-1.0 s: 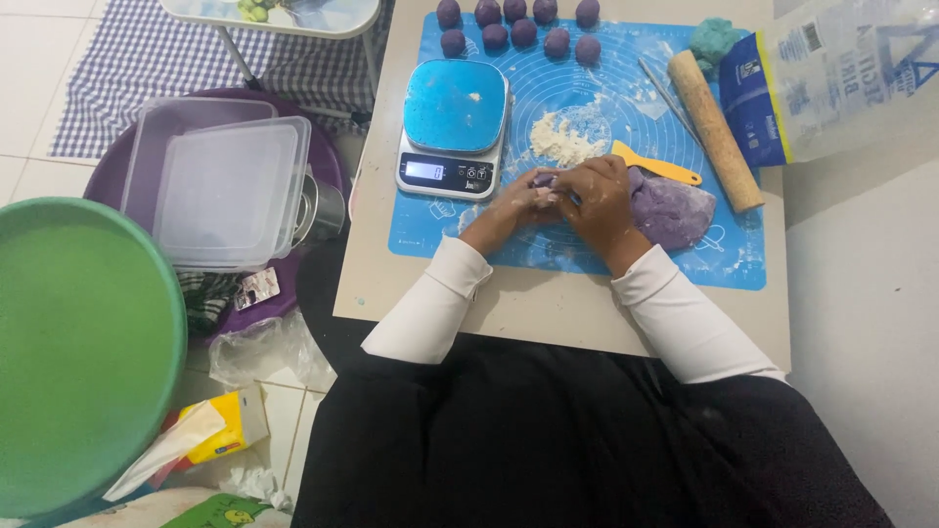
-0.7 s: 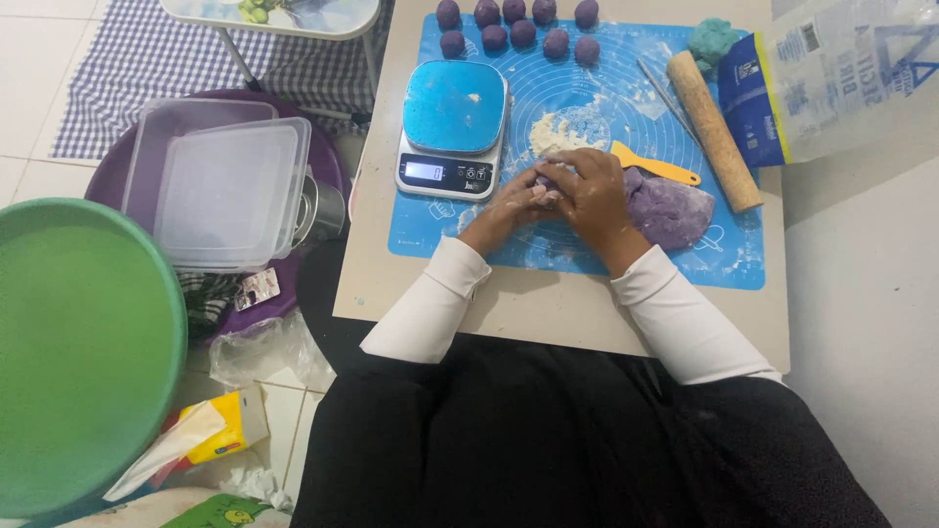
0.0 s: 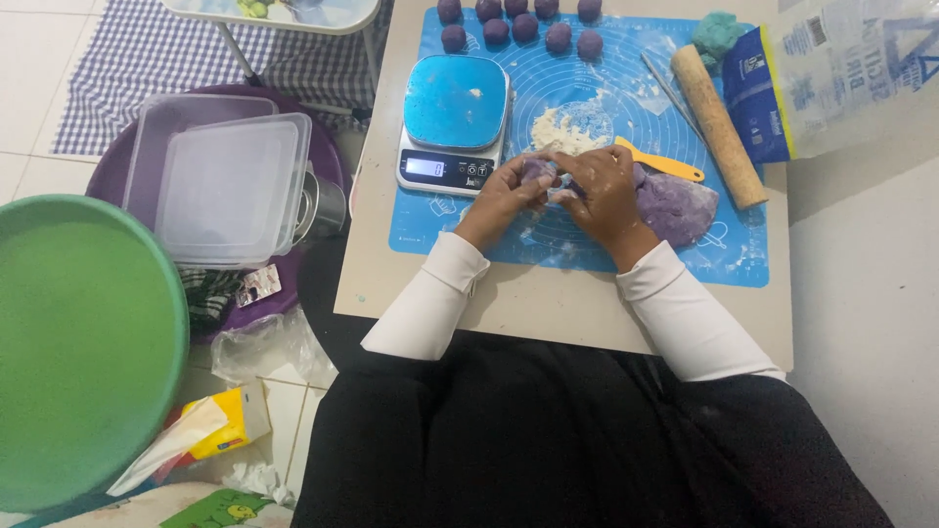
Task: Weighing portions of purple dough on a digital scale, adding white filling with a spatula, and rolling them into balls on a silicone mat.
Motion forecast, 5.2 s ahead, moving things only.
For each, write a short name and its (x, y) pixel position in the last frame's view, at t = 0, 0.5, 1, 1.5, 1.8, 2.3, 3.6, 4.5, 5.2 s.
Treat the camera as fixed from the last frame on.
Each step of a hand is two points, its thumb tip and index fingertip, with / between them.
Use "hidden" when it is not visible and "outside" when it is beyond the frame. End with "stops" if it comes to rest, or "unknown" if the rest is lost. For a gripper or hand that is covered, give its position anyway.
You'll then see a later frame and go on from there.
small piece of purple dough: (538, 173) (538, 174) (541, 180) (555, 177) (540, 183) (556, 182) (550, 177) (553, 180) (541, 177)
left hand: (551, 182)/(553, 154) (545, 174)/(554, 154) (543, 169)/(557, 169) (548, 180)/(563, 159) (549, 184)/(551, 168) (549, 185)/(561, 159) (550, 180)/(549, 150) (541, 175)/(546, 159) (530, 165)/(543, 160)
right hand: (551, 197)/(550, 156) (553, 178)/(555, 172) (544, 190)/(567, 179) (559, 172)/(558, 164) (544, 212)/(537, 165) (561, 174)/(555, 172) (554, 179)/(551, 152) (541, 194)/(553, 152) (533, 196)/(548, 148)

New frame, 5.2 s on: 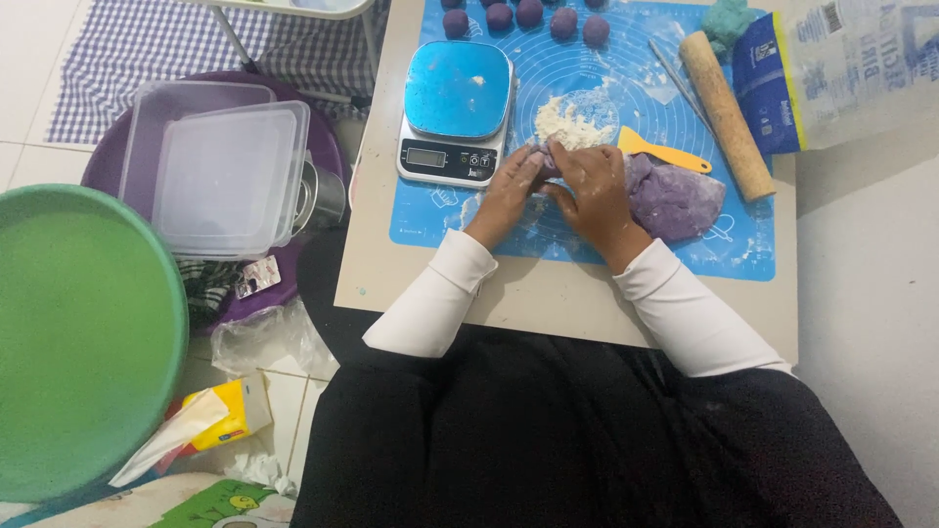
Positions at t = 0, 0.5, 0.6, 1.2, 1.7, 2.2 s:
left hand: (534, 155)/(548, 149) (550, 169)/(567, 157) (548, 168)/(569, 156) (566, 186)/(572, 163) (528, 159)/(548, 160) (537, 158)/(547, 164)
right hand: (537, 187)/(553, 137) (547, 179)/(561, 172) (543, 182)/(565, 174) (560, 164)/(565, 171) (563, 163)/(557, 160) (561, 161)/(556, 156)

